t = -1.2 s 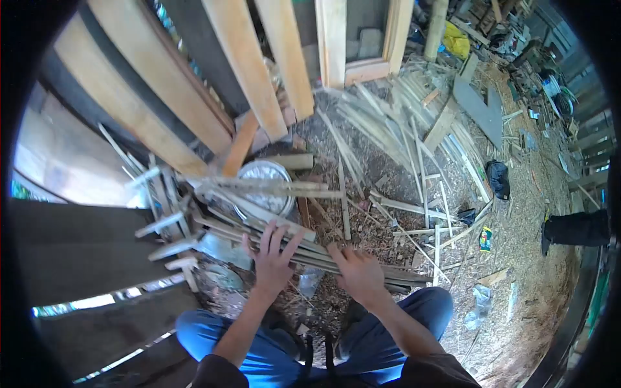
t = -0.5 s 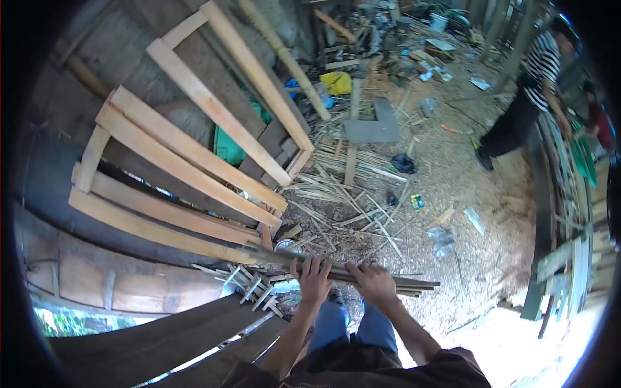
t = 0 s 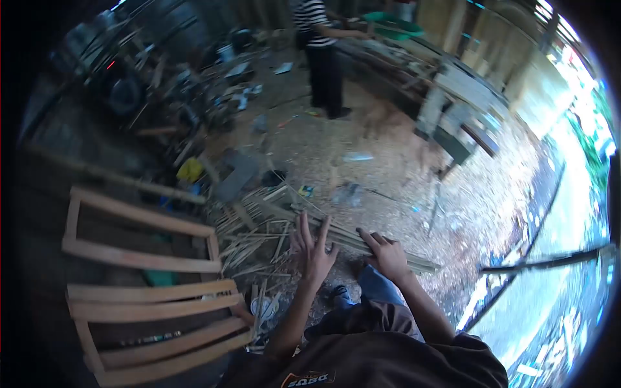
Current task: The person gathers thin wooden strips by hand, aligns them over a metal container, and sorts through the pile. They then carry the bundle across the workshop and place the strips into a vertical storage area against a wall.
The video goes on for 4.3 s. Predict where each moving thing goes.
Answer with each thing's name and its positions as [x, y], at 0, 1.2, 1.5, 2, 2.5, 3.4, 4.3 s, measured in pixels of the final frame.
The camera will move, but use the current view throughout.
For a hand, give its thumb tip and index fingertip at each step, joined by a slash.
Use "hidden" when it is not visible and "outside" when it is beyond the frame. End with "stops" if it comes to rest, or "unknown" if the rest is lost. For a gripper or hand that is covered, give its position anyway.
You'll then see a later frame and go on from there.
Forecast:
bundle of thin wooden strips: [354, 241] [544, 172] [560, 150] [552, 112] [538, 79] [527, 66] [500, 83]
left hand: [335, 246]/[332, 218] [538, 169]/[541, 159] [557, 148]/[558, 141] [549, 113]/[548, 107] [534, 80]/[531, 75] [520, 65]/[518, 65] [494, 83]/[492, 80]
right hand: [367, 260]/[360, 229] [543, 188]/[550, 179] [561, 162]/[565, 157] [555, 122]/[557, 116] [541, 85]/[542, 81] [529, 71]/[531, 69] [499, 88]/[502, 87]

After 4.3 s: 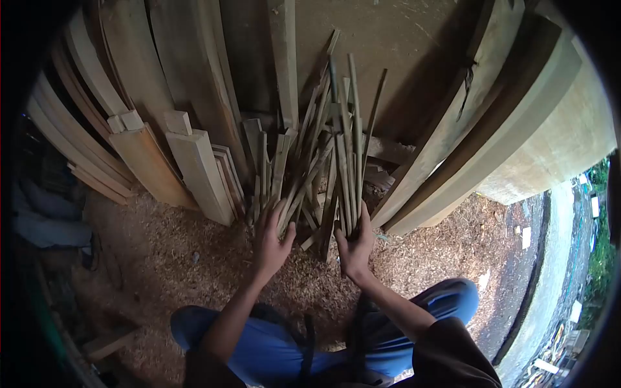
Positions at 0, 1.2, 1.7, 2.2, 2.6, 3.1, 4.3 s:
bundle of thin wooden strips: [347, 165] [326, 174] [318, 177] [320, 175] [317, 176] [318, 174] [315, 169]
left hand: [295, 225]/[282, 198] [303, 213]/[270, 183] [298, 204]/[278, 183] [301, 198]/[272, 178] [311, 225]/[274, 181] [307, 211]/[276, 173] [288, 203]/[270, 183]
right hand: [339, 231]/[362, 200] [307, 219]/[345, 181] [312, 217]/[334, 180] [308, 214]/[333, 175] [311, 208]/[337, 182] [339, 179]/[347, 178] [323, 196]/[335, 175]

